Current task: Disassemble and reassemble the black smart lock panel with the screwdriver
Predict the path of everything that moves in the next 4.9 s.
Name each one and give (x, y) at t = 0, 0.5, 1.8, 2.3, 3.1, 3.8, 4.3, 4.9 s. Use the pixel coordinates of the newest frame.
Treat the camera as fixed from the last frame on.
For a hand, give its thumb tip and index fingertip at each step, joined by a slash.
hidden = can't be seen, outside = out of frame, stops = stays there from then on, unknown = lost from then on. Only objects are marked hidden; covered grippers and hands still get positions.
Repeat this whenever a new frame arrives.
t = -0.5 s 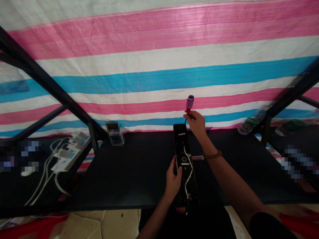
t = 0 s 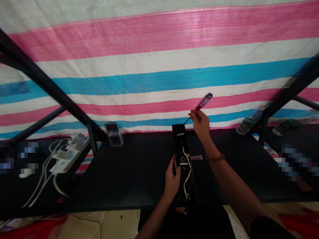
purple-handled screwdriver: (198, 108) (198, 111) (190, 113) (188, 112) (191, 111) (185, 113) (182, 111) (184, 110)
right hand: (193, 114)/(191, 112) (192, 115)/(191, 115) (187, 118)/(185, 118) (185, 116)/(183, 116) (188, 116)/(185, 116) (182, 115)/(181, 117) (181, 115)/(180, 117) (182, 114)/(182, 114)

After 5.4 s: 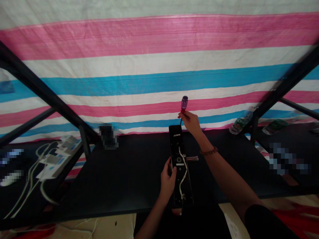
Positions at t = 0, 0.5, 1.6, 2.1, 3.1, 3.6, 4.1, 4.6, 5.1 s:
purple-handled screwdriver: (183, 110) (188, 110) (200, 112) (199, 134) (207, 155) (215, 151) stops
black lock back cover plate: (180, 165) (180, 165) (180, 165) (180, 165) (180, 165) (181, 166) (204, 146) (224, 166) (208, 166)
small metal plate with hole: hidden hidden hidden hidden hidden hidden (179, 162) (179, 164) (166, 169)
left hand: (175, 166)/(171, 158) (175, 166)/(171, 158) (173, 165)/(170, 157) (169, 153)/(168, 148) (151, 160)/(153, 158) (153, 166)/(154, 162) (172, 173)/(172, 163) (179, 162)/(180, 156) (166, 168)/(167, 162)
right hand: (180, 114)/(179, 117) (184, 113)/(181, 114) (193, 114)/(189, 116) (197, 133)/(194, 133) (205, 152)/(206, 153) (175, 145)/(172, 140) (195, 159)/(197, 155) (216, 140)/(213, 140) (199, 146)/(198, 147)

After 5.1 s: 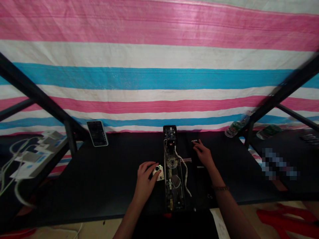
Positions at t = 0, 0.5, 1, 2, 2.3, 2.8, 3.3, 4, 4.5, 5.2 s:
white connector cable: (186, 169) (186, 169) (186, 169) (186, 169) (185, 170) (186, 175) (191, 177) (194, 168) (191, 155) (192, 163)
small metal plate with hole: (159, 172) hidden hidden (154, 177) stops
left hand: (158, 170)/(159, 164) (160, 168)/(161, 159) (165, 165)/(166, 160) (162, 146)/(164, 142) (166, 138)/(167, 140) (167, 138)/(168, 138) (171, 171)/(165, 157) (174, 175)/(168, 162) (171, 176)/(163, 164) (167, 175)/(163, 166)
right hand: (194, 148)/(192, 148) (197, 147)/(194, 146) (187, 159)/(184, 158) (170, 144)/(169, 145) (179, 143)/(176, 144) (176, 147)/(173, 140) (176, 140)/(172, 139) (175, 142)/(173, 141) (189, 126)/(189, 128) (192, 153)/(190, 152)

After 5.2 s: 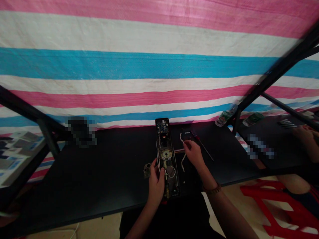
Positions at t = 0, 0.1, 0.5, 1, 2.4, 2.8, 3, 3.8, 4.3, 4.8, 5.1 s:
right hand: (185, 144)/(183, 144) (184, 151)/(181, 150) (184, 155)/(181, 153) (185, 155)/(182, 152) (185, 153)/(184, 152) (185, 152)/(184, 152) (185, 152)/(185, 152) (184, 153)/(184, 156) stops

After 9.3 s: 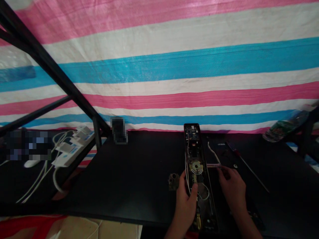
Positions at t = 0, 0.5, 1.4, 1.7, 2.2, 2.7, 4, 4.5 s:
right hand: (219, 168)/(220, 169) (219, 168)/(220, 170) (219, 168)/(220, 170) (220, 168)/(219, 170) (211, 162)/(208, 158) (190, 152)/(188, 151) stops

